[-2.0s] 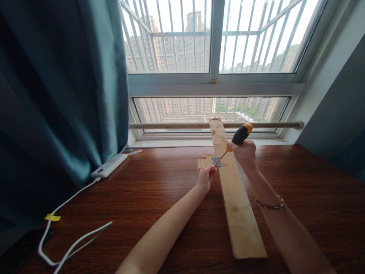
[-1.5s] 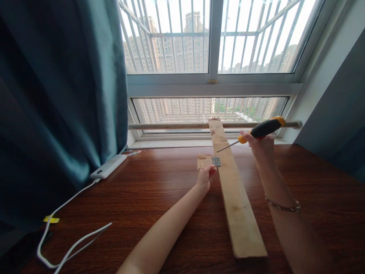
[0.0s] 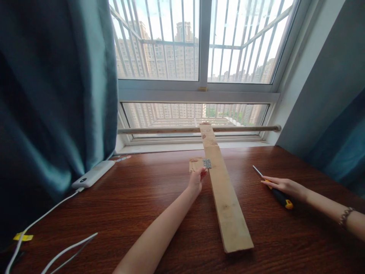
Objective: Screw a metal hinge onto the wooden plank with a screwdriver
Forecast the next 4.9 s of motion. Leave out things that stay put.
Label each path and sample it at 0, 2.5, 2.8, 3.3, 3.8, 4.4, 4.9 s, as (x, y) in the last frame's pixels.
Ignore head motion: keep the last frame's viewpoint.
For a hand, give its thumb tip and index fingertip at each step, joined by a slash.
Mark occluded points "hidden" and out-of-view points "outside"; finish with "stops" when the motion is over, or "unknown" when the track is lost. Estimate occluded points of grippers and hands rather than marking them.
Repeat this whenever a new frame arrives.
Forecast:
long wooden plank: (222, 186) (222, 186) (222, 186) (222, 186) (223, 188) (234, 186) (287, 186)
small hinged wooden block: (196, 165) (204, 164) (214, 157) (214, 157) (216, 159) (224, 157) (275, 161)
right hand: (278, 185)/(263, 183) (204, 174)/(203, 163) (220, 174)/(220, 164) (224, 176)/(221, 166) (224, 176)/(222, 180) (238, 175)/(232, 180) (291, 178)/(285, 180)

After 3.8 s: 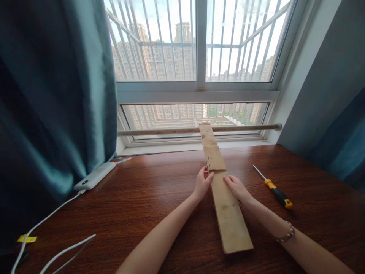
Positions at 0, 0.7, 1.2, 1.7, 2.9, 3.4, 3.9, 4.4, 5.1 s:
long wooden plank: (222, 188) (233, 186) (288, 186) (300, 180) (288, 173) stops
small hinged wooden block: (215, 159) (223, 157) (275, 160) (285, 157) (277, 155) stops
left hand: (213, 172)/(211, 167) (219, 176)/(217, 165) (235, 209)/(238, 188) (349, 245)/(314, 198) (217, 218)/(215, 187) (198, 209)/(194, 186) (200, 213)/(205, 193) (203, 216)/(212, 211) (202, 214)/(211, 209)
right hand: (223, 176)/(221, 180) (236, 175)/(231, 181) (291, 178)/(285, 179) (298, 172)/(294, 175) unknown

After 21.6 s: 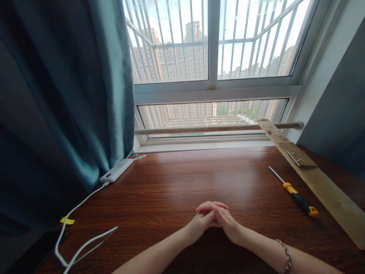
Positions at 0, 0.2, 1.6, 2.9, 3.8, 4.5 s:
long wooden plank: (309, 176) (309, 176) (318, 181) (263, 192) (229, 191) (229, 190)
small hinged wooden block: (297, 155) (297, 155) (298, 155) (246, 159) (221, 160) (221, 160)
left hand: (216, 211)/(225, 208) (216, 212)/(225, 209) (283, 231)/(290, 223) (268, 214)/(253, 201) (229, 211)/(220, 201) (227, 211)/(221, 201)
right hand: (214, 206)/(199, 212) (213, 206)/(199, 212) (345, 190)/(341, 195) (272, 198)/(268, 204) (240, 196)/(236, 204) outside

